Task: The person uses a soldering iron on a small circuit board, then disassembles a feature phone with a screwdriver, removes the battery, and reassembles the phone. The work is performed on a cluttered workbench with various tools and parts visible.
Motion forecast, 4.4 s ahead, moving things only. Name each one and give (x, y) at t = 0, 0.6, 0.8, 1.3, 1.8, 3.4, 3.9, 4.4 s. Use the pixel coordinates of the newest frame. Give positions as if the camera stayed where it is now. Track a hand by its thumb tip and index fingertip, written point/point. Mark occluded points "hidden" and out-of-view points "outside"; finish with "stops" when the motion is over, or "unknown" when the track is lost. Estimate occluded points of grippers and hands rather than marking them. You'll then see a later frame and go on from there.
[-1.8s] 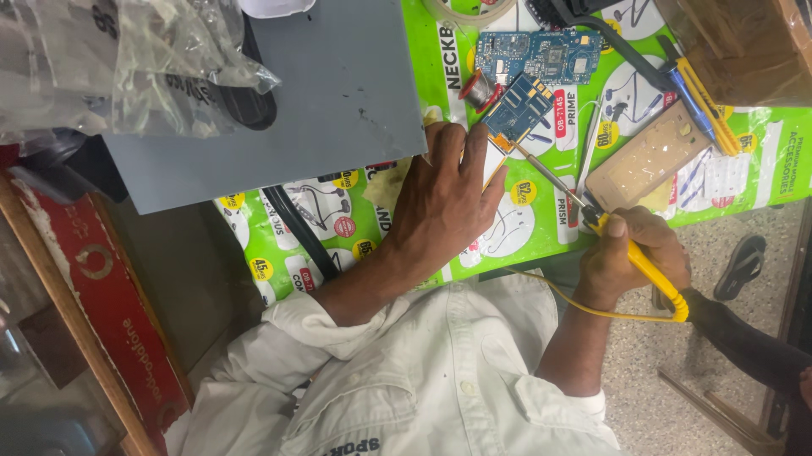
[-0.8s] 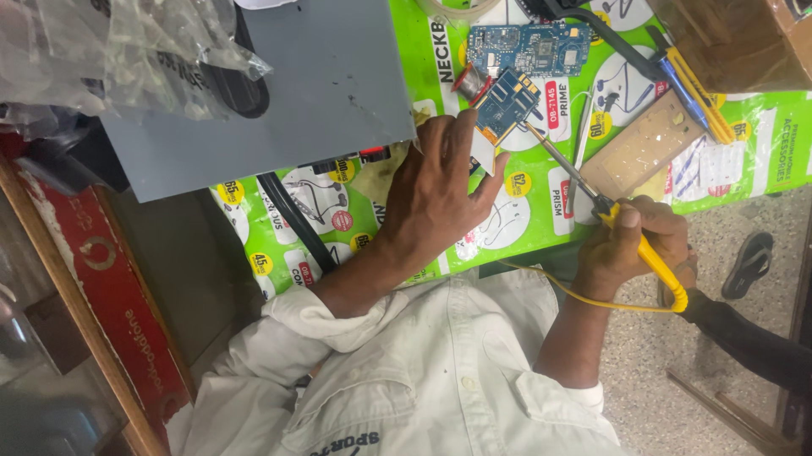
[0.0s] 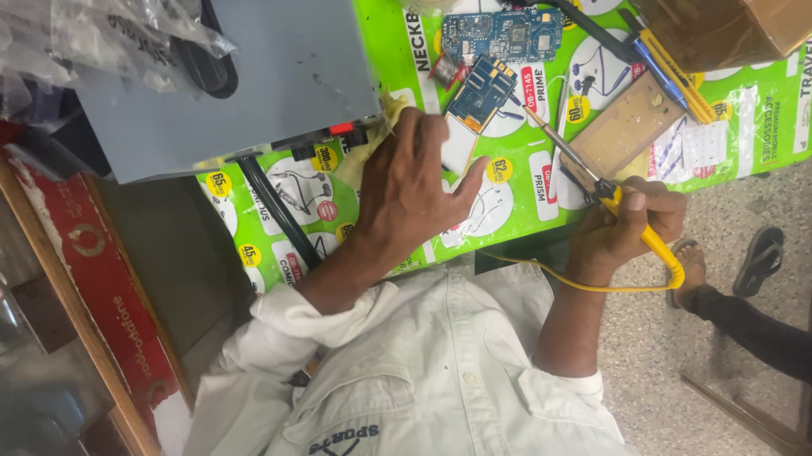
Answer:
yellow soldering iron: (631, 218) (633, 207) (640, 194) (628, 250) (666, 284) (618, 205) (597, 195) (579, 187)
blue circuit board with attached display: (473, 111) (467, 107) (462, 116) (503, 226) (527, 275) (467, 123) stops
left hand: (482, 164)/(443, 136) (473, 155)/(437, 101) (467, 162)/(440, 111) (501, 293)/(481, 198) (515, 356)/(504, 270) (354, 308)/(353, 303) (324, 353)/(317, 349) (238, 393)/(240, 391)
right hand: (641, 195)/(641, 203) (661, 195)/(639, 189) (679, 208)/(655, 179) (580, 235)/(642, 245) (600, 277)/(674, 293) (596, 204)/(609, 185) unknown

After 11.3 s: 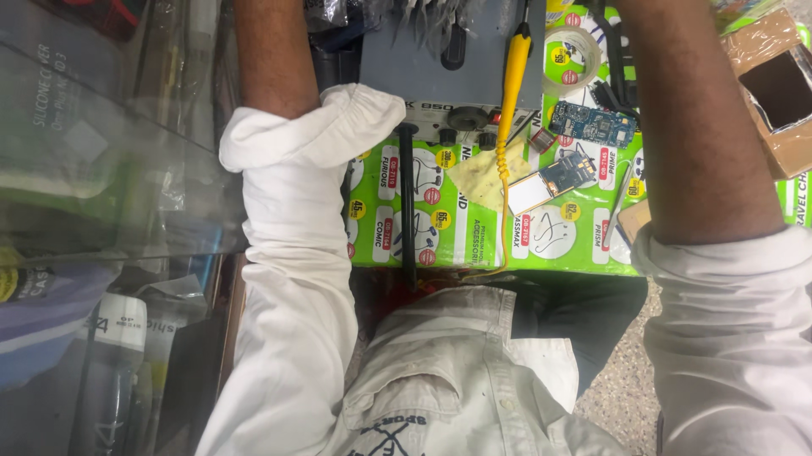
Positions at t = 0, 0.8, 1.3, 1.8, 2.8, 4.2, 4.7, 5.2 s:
yellow soldering iron: (518, 57) (518, 57) (518, 57) (518, 57) (518, 57) (518, 57) (488, 72) (476, 71)
grey phone inner frame: hidden hidden (690, 102) (657, 132) (672, 127) stops

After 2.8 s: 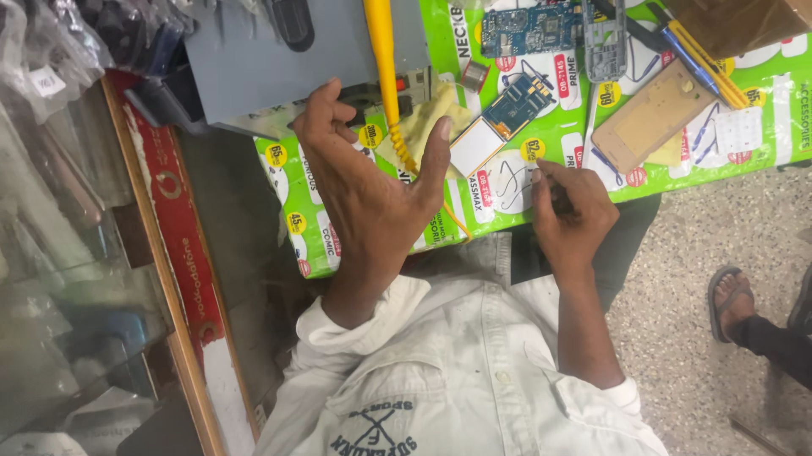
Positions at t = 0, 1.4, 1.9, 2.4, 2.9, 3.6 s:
yellow soldering iron: (379, 28) (379, 28) (347, 35) (339, 34) (334, 27) (342, 30)
left hand: (437, 129)/(332, 94) (462, 271)/(458, 270) (434, 235)/(432, 225) (283, 221)/(280, 210) (341, 223)/(303, 192) (371, 221)/(326, 198)
right hand: (538, 173)/(545, 161) (411, 142)/(409, 115) (341, 102)/(343, 103) (329, 85)/(332, 116) (333, 75)/(337, 116) (401, 94)/(395, 115)

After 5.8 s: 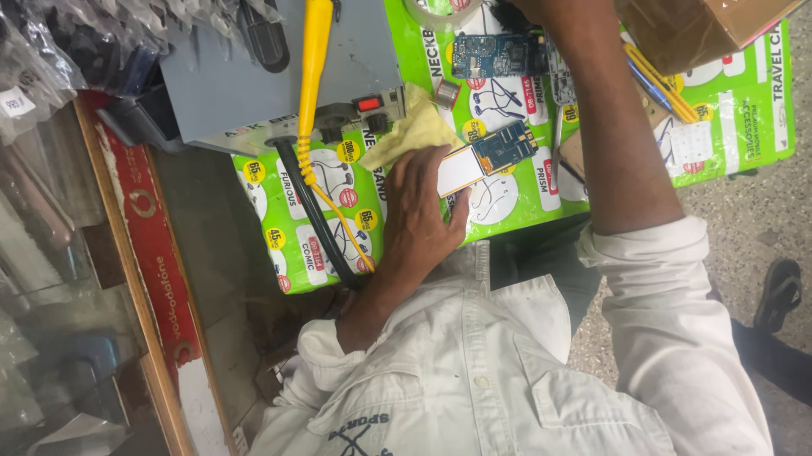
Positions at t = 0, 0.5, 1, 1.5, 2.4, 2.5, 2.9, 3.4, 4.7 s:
blue circuit board with attached display: (487, 157) (483, 160) (449, 171) (486, 158) (482, 155) (492, 153) stops
black feature phone housing: (521, 29) (533, 43) (493, 181) (422, 167) (401, 169) (414, 175) (437, 174) (456, 187) (473, 184)
left hand: (465, 193)/(445, 146) (463, 189)/(437, 151) (506, 221)/(472, 155) (442, 217)/(425, 160) (438, 213)/(400, 159) (448, 215)/(402, 162) (459, 217)/(430, 163) (425, 178)/(477, 168) (451, 189)/(484, 184)

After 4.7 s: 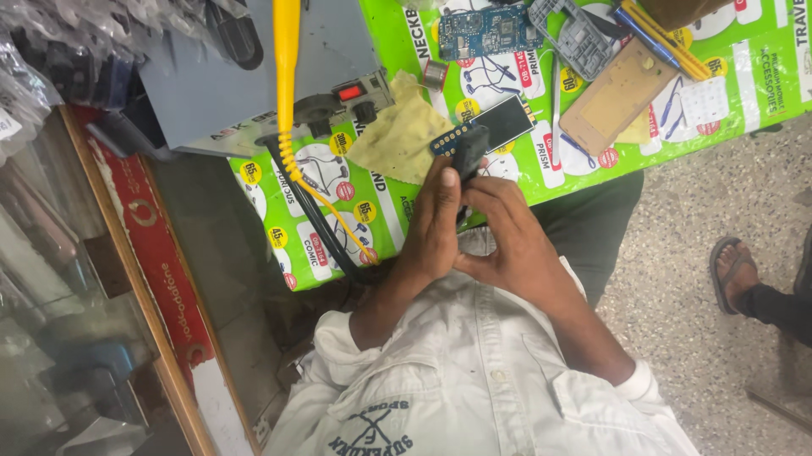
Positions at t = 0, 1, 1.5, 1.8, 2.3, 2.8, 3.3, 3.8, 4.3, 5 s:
black feature phone housing: (467, 165) (432, 165) (457, 194) (458, 200) (447, 197) (443, 197) (443, 207) (444, 209) (456, 218) (464, 218)
metal tweezers: (556, 104) (556, 104) (555, 84) (578, 150) (638, 71) (630, 130) (597, 234) (580, 245) (535, 262) (567, 203)
left hand: (445, 172)/(481, 164) (395, 153)/(453, 152) (401, 157)/(442, 132) (396, 151)/(428, 140) (385, 157)/(434, 145) (373, 162)/(424, 159) (354, 184)/(428, 176) (364, 190)/(433, 182) (390, 205)/(454, 196) (398, 176)/(463, 177)
right hand: (451, 252)/(462, 194) (475, 219)/(505, 178) (554, 102)/(568, 96) (585, 105)/(609, 98) (635, 87)/(665, 38) (623, 116)/(604, 139) (574, 224)/(600, 220) (565, 232)/(592, 235) (507, 240)/(542, 253) (540, 199)/(558, 195)

